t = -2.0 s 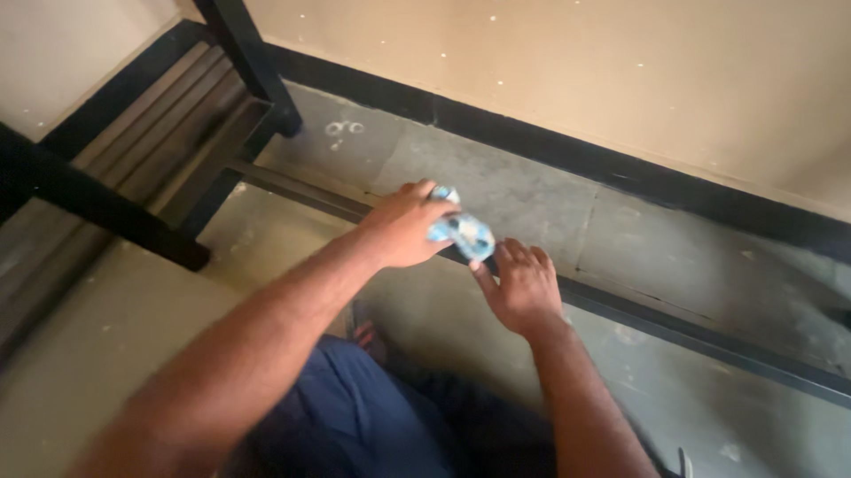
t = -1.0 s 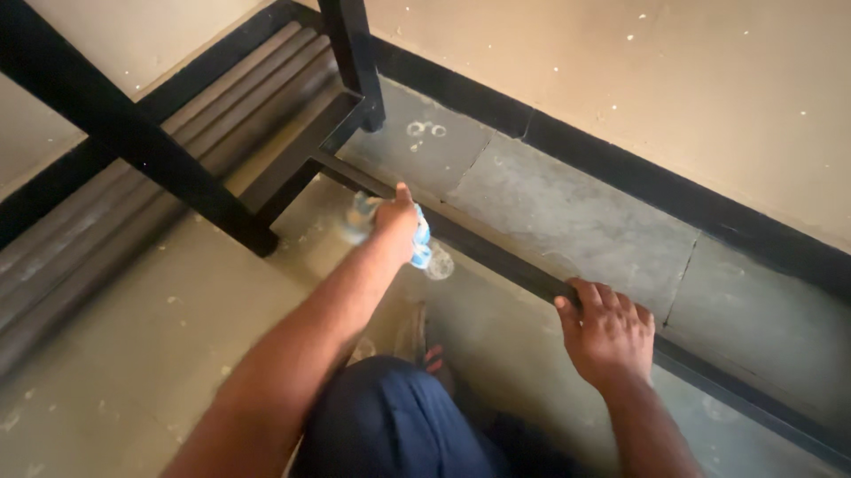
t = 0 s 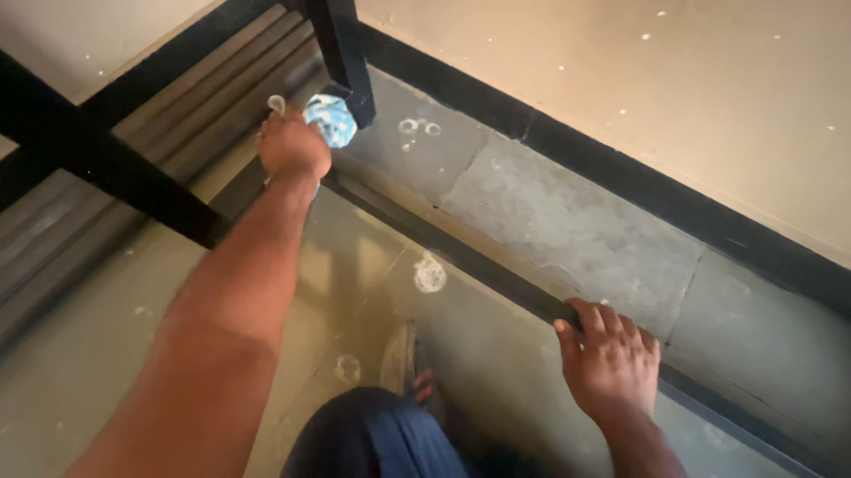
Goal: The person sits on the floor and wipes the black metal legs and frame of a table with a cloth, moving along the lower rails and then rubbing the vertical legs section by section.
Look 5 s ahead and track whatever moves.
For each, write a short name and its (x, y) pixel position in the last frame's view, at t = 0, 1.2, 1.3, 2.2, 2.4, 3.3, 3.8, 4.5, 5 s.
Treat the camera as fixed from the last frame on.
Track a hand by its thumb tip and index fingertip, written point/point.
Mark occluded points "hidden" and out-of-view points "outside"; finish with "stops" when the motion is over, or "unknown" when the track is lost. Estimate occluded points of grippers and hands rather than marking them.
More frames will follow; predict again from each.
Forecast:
blue and white patterned cloth: (323, 122) (303, 134) (310, 131) (334, 142) (331, 134) (307, 184) (305, 176) (288, 135) (708, 333)
left hand: (314, 124)/(293, 115) (302, 127)/(288, 107) (306, 126)/(298, 114) (331, 148)/(322, 124) (325, 124)/(320, 120) (277, 129)/(278, 149) (279, 120)/(280, 131) (279, 133)/(276, 121) (667, 342)/(687, 284)
right hand: (559, 324)/(577, 302) (531, 306)/(566, 267) (505, 304)/(539, 260) (341, 209)/(330, 175) (344, 212)/(333, 174) (340, 194)/(333, 164) (341, 184)/(341, 158) (523, 329)/(535, 274) (672, 339)/(650, 303)

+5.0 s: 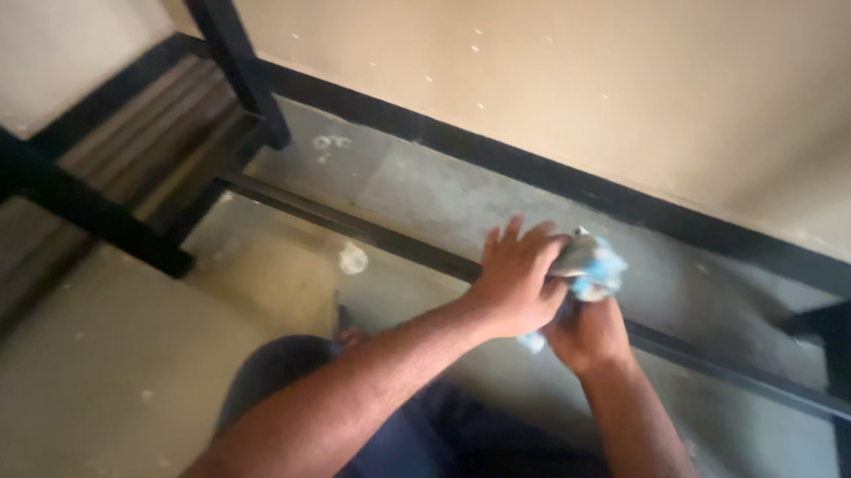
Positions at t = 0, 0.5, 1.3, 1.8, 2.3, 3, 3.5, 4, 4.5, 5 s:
blue and white patterned cloth: (585, 270) (545, 293) (670, 339) outside outside outside outside (824, 371) outside outside
left hand: (558, 282)/(561, 236) (501, 274)/(493, 264) (492, 261)/(491, 248) (497, 243)/(492, 239) (491, 234)/(488, 222) (674, 315)/(661, 289) (675, 315)/(642, 291) (674, 313)/(641, 288) (673, 310)/(639, 285) (669, 309)/(634, 283)
right hand: (564, 281)/(548, 261) (519, 283)/(527, 265) (694, 325)/(730, 329) outside outside outside outside outside outside outside

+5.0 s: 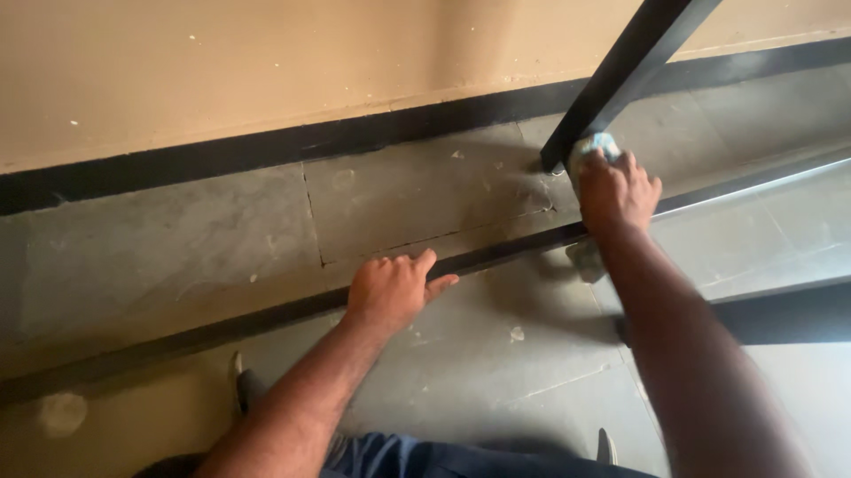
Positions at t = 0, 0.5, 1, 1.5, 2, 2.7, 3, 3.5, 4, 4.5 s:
blue and white patterned cloth: (590, 173) (609, 205) (588, 163) (595, 190) (583, 194) (573, 215) (561, 187) (553, 182) (558, 195) (569, 199)
left hand: (455, 281)/(417, 272) (454, 278)/(416, 269) (453, 279)/(418, 267) (455, 281)/(419, 266) (451, 281)/(413, 270) (448, 277)/(411, 267) (444, 272)/(410, 261) (442, 269)/(408, 264) (441, 267)/(403, 262) (437, 264)/(401, 258)
right hand: (587, 170)/(592, 159) (602, 203)/(616, 213) (582, 163)/(594, 151) (593, 199)/(575, 171) (589, 210)/(571, 185) (577, 194)/(578, 183) (567, 171)/(571, 168) (562, 167)/(561, 162) (564, 179)/(562, 168) (578, 186)/(591, 186)

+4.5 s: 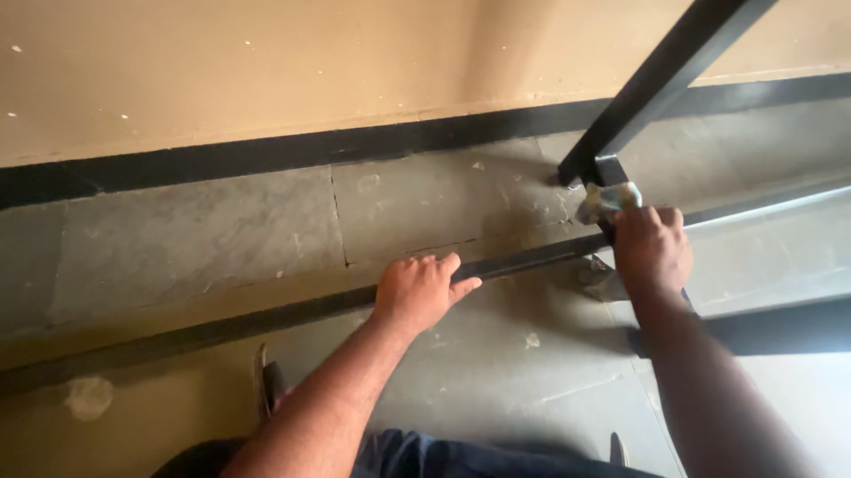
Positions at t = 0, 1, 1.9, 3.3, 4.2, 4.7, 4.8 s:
blue and white patterned cloth: (606, 223) (610, 274) (624, 295) (585, 267) (560, 252) (564, 282) (583, 277)
left hand: (478, 284)/(442, 277) (474, 280)/(441, 272) (474, 279)/(437, 272) (476, 278)/(444, 269) (460, 288)/(445, 268) (467, 281)/(449, 263) (467, 281)/(451, 261)
right hand: (617, 212)/(629, 211) (616, 257)/(615, 258) (631, 275)/(639, 267) (594, 240)/(597, 237) (558, 241)/(560, 244) (586, 226)/(601, 233) (613, 224)/(623, 222)

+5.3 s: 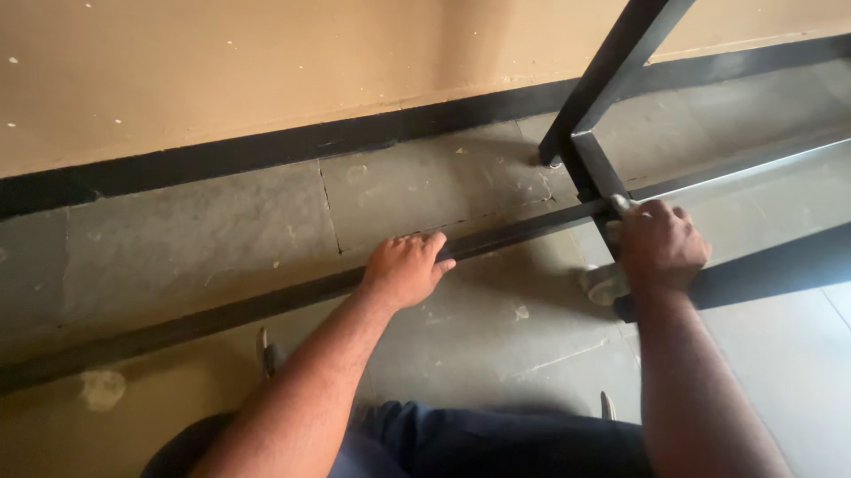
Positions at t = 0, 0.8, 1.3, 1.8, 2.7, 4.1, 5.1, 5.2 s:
blue and white patterned cloth: (612, 255) (624, 284) (629, 326) (635, 321) outside (734, 254) outside outside
left hand: (450, 264)/(433, 246) (452, 263)/(434, 246) (453, 262)/(435, 245) (455, 263)/(436, 247) (450, 252)/(433, 235) (445, 243)/(425, 210) outside outside
right hand: (613, 212)/(639, 210) (656, 240)/(667, 243) (645, 252)/(656, 250) (639, 266)/(653, 258) outside (793, 252)/(802, 253) outside outside

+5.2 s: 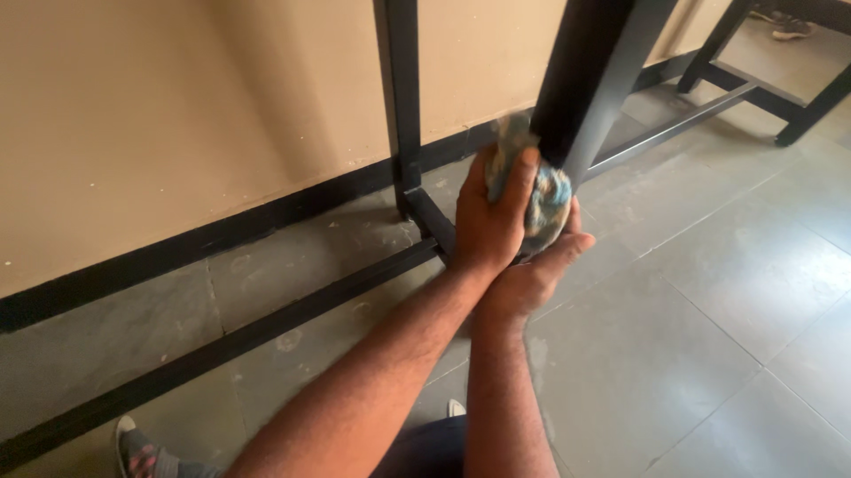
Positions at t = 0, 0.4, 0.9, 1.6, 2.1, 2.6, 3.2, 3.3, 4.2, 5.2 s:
blue and white patterned cloth: (535, 190) (586, 96) (558, 123) (550, 152) (512, 219) (482, 268) (472, 233) (482, 256) (610, 196) (580, 185)
left hand: (533, 155)/(527, 141) (592, 30)/(597, 27) (599, 103)/(586, 102) (586, 136)/(571, 131) (509, 199)/(525, 206) (482, 281)/(475, 254) (473, 239)/(464, 213) (482, 261)/(477, 227) (548, 204)/(544, 130) (567, 30)/outside
right hand: (591, 242)/(566, 190) (590, 241)/(562, 192) (541, 217)/(573, 201) (539, 212)/(548, 203) (542, 242)/(540, 232) (555, 252)/(545, 246) (554, 254)/(544, 253) (554, 254)/(544, 253) (588, 219)/(581, 199) (567, 195)/(599, 171)

